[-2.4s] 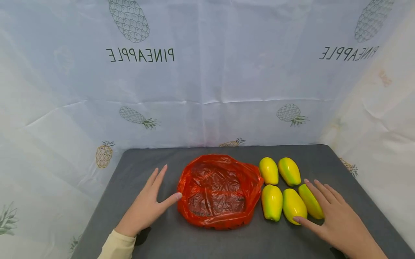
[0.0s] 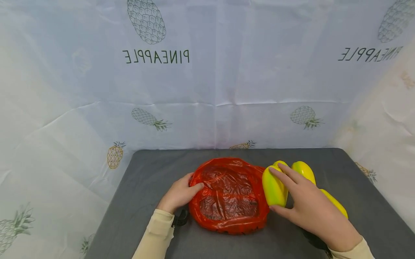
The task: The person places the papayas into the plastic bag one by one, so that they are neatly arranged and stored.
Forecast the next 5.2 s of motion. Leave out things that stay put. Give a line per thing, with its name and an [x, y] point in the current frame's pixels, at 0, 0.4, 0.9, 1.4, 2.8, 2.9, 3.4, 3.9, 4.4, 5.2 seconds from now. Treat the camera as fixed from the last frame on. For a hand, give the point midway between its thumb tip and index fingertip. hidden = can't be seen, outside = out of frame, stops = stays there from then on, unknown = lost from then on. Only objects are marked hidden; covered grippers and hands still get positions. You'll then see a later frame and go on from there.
yellow-green papaya: [274, 187] [241, 187] [214, 192] [211, 199] [207, 205] [207, 205] [211, 202] stops
right hand: [272, 191] [236, 190] [210, 196] [206, 201] [202, 204] [202, 204] [214, 196] [271, 196] [297, 208] [300, 215]

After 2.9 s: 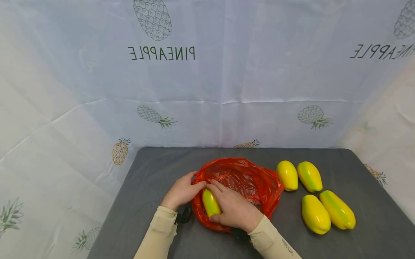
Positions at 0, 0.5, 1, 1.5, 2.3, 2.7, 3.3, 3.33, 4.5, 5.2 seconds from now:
yellow-green papaya: [316, 214] [316, 214] [316, 214] [316, 214] [321, 212] [319, 211] [318, 208] [317, 208] [308, 185] [271, 185]
right hand: [206, 203] [219, 195] [277, 196] [304, 210] [306, 216] [306, 216] [304, 212] [304, 212] [291, 187] [257, 187]

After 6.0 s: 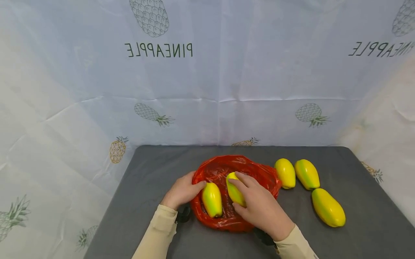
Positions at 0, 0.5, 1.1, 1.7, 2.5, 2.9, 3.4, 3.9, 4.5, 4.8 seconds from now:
yellow-green papaya: [236, 189] [232, 193] [229, 195] [228, 198] [227, 200] [227, 200] [232, 201] stops
right hand: [231, 196] [227, 200] [224, 203] [223, 208] [222, 209] [222, 208] [231, 200] [279, 194] [318, 200] [320, 201]

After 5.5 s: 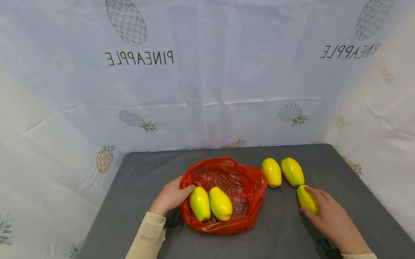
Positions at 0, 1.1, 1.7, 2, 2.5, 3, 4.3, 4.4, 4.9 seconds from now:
yellow-green papaya: [309, 201] [287, 185] [274, 175] [267, 175] [251, 180] [239, 187] [236, 196] stops
right hand: [306, 200] [283, 187] [272, 177] [263, 176] [247, 182] [236, 189] [233, 200] stops

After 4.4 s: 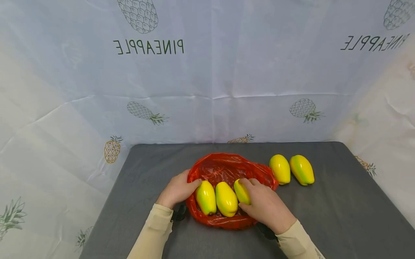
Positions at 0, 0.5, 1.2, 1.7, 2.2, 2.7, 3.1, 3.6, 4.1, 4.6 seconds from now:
yellow-green papaya: [243, 192] [242, 193] [242, 193] [248, 199] stops
right hand: [239, 197] [239, 198] [240, 197] [259, 173] [298, 161] [301, 165] stops

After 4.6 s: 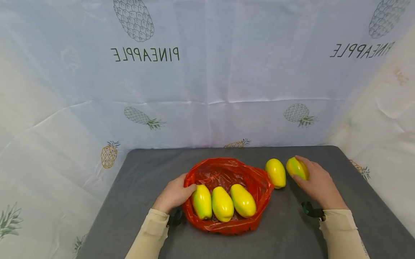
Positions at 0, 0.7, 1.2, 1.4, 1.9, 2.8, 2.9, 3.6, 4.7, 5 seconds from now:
yellow-green papaya: [297, 169] [295, 166] [280, 164] [266, 162] [225, 165] [204, 177] [202, 176] [200, 177] [209, 174] [209, 174]
right hand: [297, 168] [293, 166] [278, 163] [263, 161] [222, 167] [199, 180] [197, 180] [196, 179] [248, 158] [270, 159]

